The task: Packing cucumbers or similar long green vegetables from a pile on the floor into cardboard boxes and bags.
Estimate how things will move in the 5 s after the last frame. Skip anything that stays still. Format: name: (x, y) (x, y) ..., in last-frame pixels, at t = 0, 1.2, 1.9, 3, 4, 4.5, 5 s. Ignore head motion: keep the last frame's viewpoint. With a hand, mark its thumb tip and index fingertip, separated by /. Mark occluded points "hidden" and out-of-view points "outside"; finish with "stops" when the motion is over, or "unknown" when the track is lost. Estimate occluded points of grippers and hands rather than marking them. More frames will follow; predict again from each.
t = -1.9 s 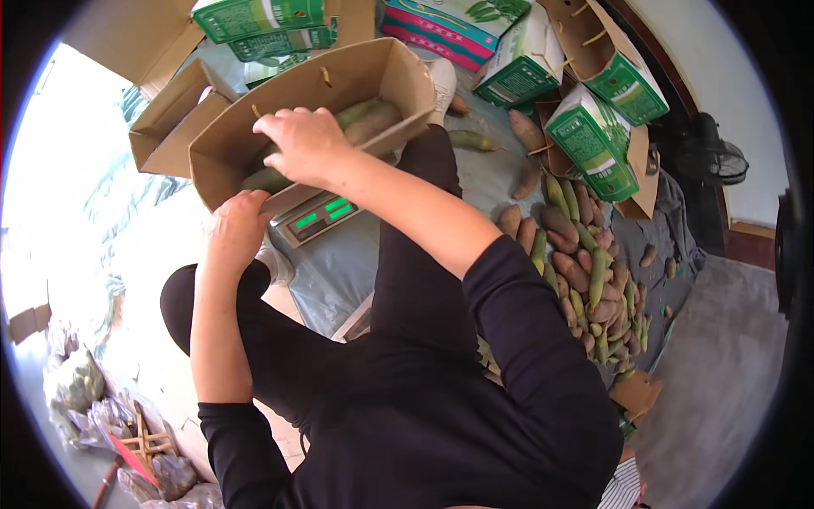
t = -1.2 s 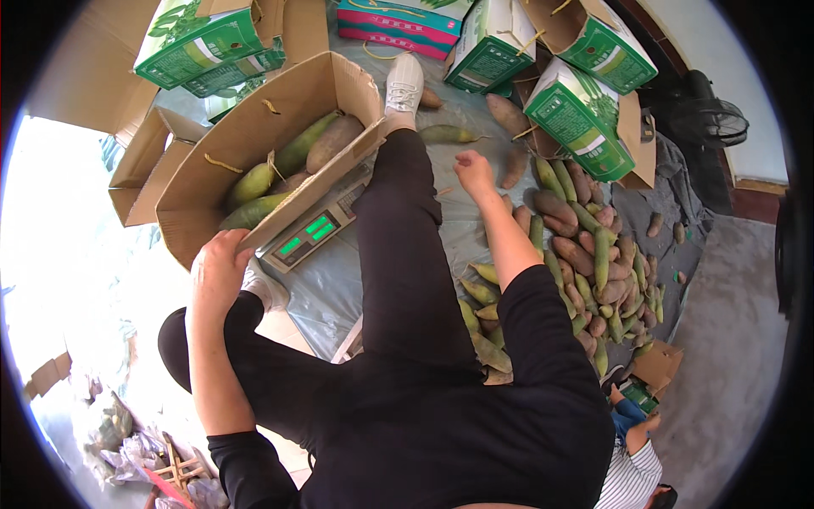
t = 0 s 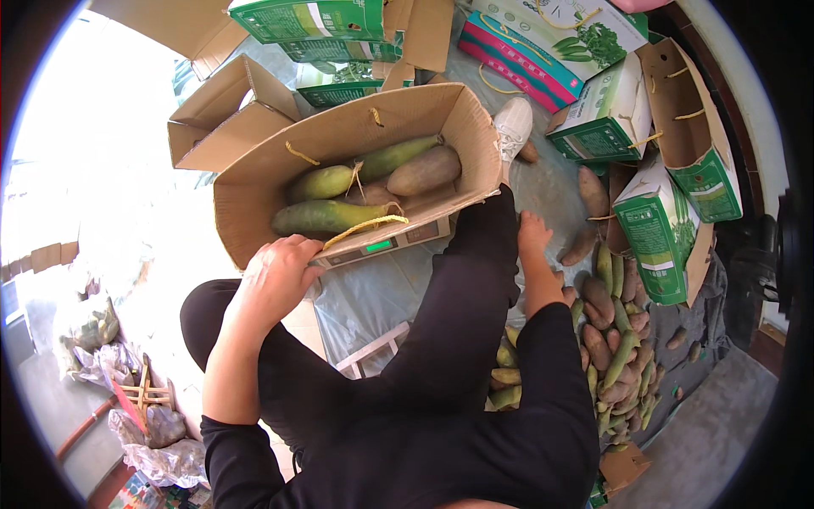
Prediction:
green and white carton with yellow handles: (356, 178) (349, 193) (369, 208) (364, 198) (351, 198) (352, 194) (347, 204)
long green radish: hidden hidden hidden (504, 375) (619, 321) (405, 158) (356, 206)
left hand: (319, 269)/(317, 251) (320, 265)/(320, 229) (313, 258)/(316, 224) (301, 248)/(304, 215) stops
right hand: (524, 228)/(524, 218) (467, 169)/(503, 132) (527, 349)/(529, 344) (516, 373)/(529, 373) (626, 331)/(652, 321) (476, 187)/(513, 145) (545, 291)/(552, 280)

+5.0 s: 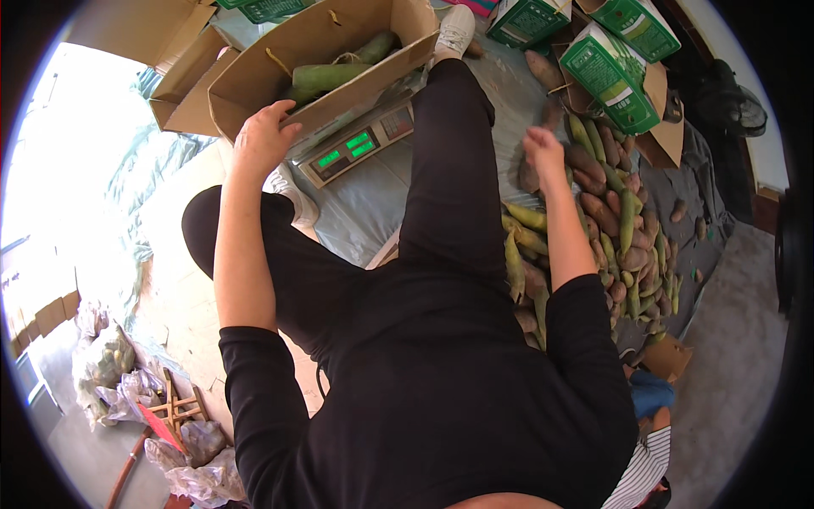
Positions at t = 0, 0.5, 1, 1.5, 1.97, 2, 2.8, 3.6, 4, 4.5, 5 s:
green and white carton with yellow handles: (324, 70) (328, 74) (328, 75) (329, 63) (321, 63) (324, 65) (285, 88) (235, 309) (242, 308) (232, 308) (235, 313)
left hand: (295, 125)/(289, 103) (297, 124)/(291, 102) (286, 126)/(283, 104) (223, 100)/(216, 80) (220, 128)/(216, 143) (228, 127)/(223, 145) (200, 168)/(202, 172) (195, 281)/(193, 290) (223, 357)/(215, 369) (250, 288)/(240, 286) (255, 295)/(248, 297)
right hand: (524, 138)/(527, 130) (516, 216)/(519, 211) (515, 228)/(517, 226) (519, 159)/(520, 154) (439, 14)/(450, 20) (432, 12)/(446, 18) (361, 25)/(367, 26) (233, 246)/(234, 237) (195, 192)/(197, 188) (501, 53)/(494, 51) (592, 138)/(593, 133)

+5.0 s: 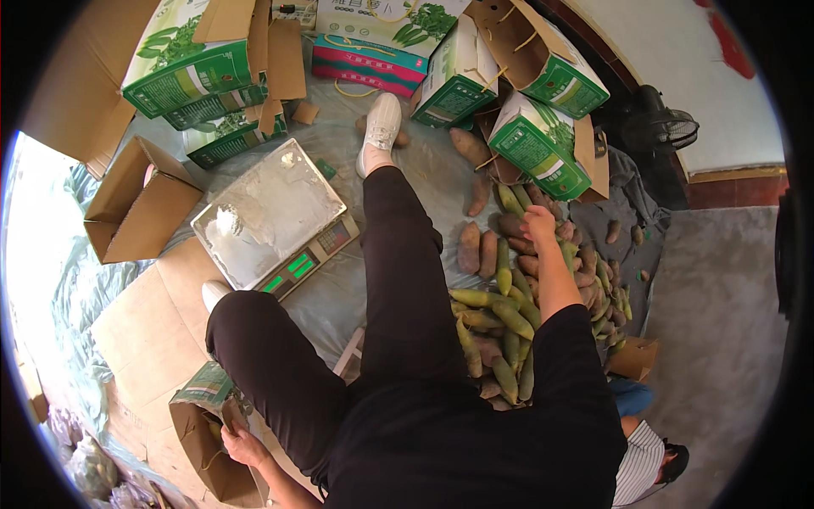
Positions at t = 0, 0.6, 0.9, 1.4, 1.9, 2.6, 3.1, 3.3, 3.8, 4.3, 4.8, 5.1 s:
green and white carton with yellow handles: (216, 439) (216, 437) (216, 435) (215, 439) (219, 438) (219, 445) (221, 456) (231, 460) stops
green and white carton with yellow handles: (544, 148) (544, 148) (546, 146) (549, 126) (562, 170) (426, 157) (360, 172) (360, 174) (347, 218) (338, 225) (369, 181) (310, 181)
left hand: (232, 423)/(225, 425) (231, 426)/(224, 430) (230, 424)/(224, 429) (228, 425)/(221, 430) (227, 420)/(221, 423) (231, 415)/(223, 416) (221, 423)/(211, 419) (200, 414)/(172, 402) (358, 357)/(321, 316) (361, 360)/(347, 333) (313, 355)/(270, 326) (312, 348)/(272, 317)
right hand: (525, 212)/(524, 207) (569, 195)/(586, 203) (576, 178)/(582, 188) (606, 141)/(605, 139) (667, 195)/(659, 182) (609, 129)/(590, 110) (526, 94)/(498, 85) (516, 100)/(489, 92) (516, 108)/(487, 98) (509, 110)/(481, 96) (494, 79)/(464, 74) (327, 118)/(312, 116)

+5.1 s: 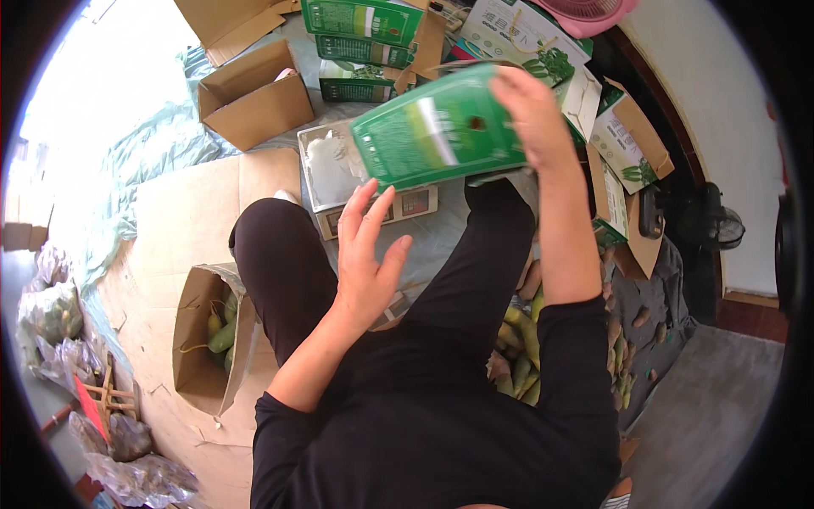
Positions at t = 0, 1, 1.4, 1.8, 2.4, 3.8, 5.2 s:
green and white carton with yellow handles: (439, 130) (425, 119) (420, 122) (379, 132) (379, 130) (376, 131) (378, 138)
long green radish: (485, 355) (485, 355) (485, 355) (485, 355) (485, 354) (428, 138) hidden
left hand: (397, 241)/(387, 192) (388, 187)/(391, 145) (354, 170)/(351, 159) (294, 174)/(292, 165) (308, 177)/(318, 175) (321, 178)/(330, 175) (311, 179)/(320, 168)
right hand: (489, 81)/(475, 78) (538, 239)/(535, 233) (509, 301)/(508, 299) (486, 325)/(493, 321) (492, 317)/(491, 321) (406, 106)/(403, 111) (524, 321)/(526, 311)

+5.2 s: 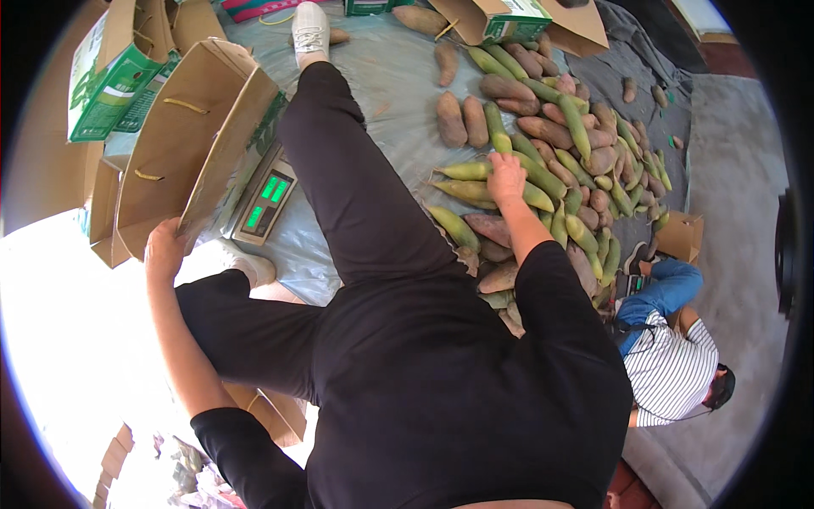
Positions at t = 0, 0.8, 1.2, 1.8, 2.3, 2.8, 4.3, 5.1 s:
long green radish: (473, 171) (474, 99) outside (219, 131) stops
long green radish: (466, 191) (466, 191) (466, 191) (466, 191) (466, 191) (456, 191) (184, 187) (184, 187)
right hand: (494, 172)/(489, 161) (483, 109)/(495, 83) outside (331, 49)/(332, 36) (484, 176)/(484, 170) (473, 189)/(470, 185) (348, 57)/(351, 40) (426, 196)/(430, 183)

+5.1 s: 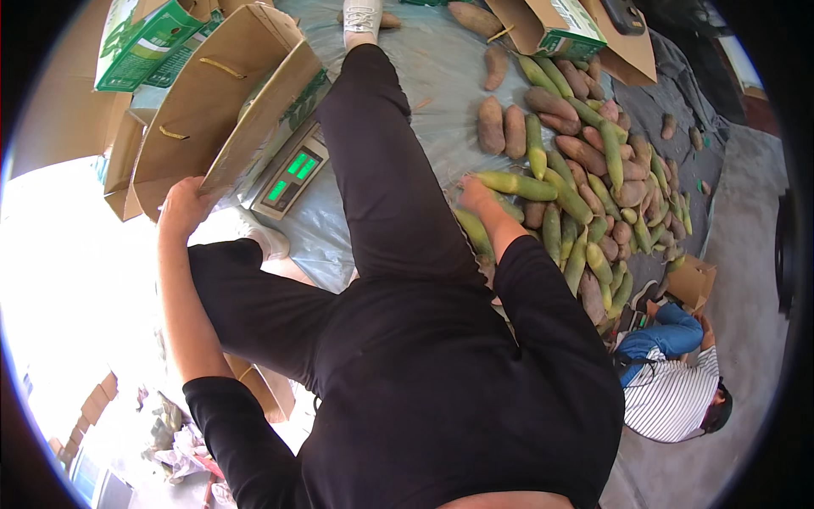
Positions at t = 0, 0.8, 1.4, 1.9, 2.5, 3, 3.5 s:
long green radish: (516, 186) (516, 186) (508, 188) (486, 166) (204, 35) (257, 56) (224, 147)
right hand: (455, 197)/(460, 185) (463, 208)/(463, 202) (460, 199)/(457, 198) (521, 139)/(524, 130) outside (237, 16)/(236, 5) (221, 37)/(218, 25)

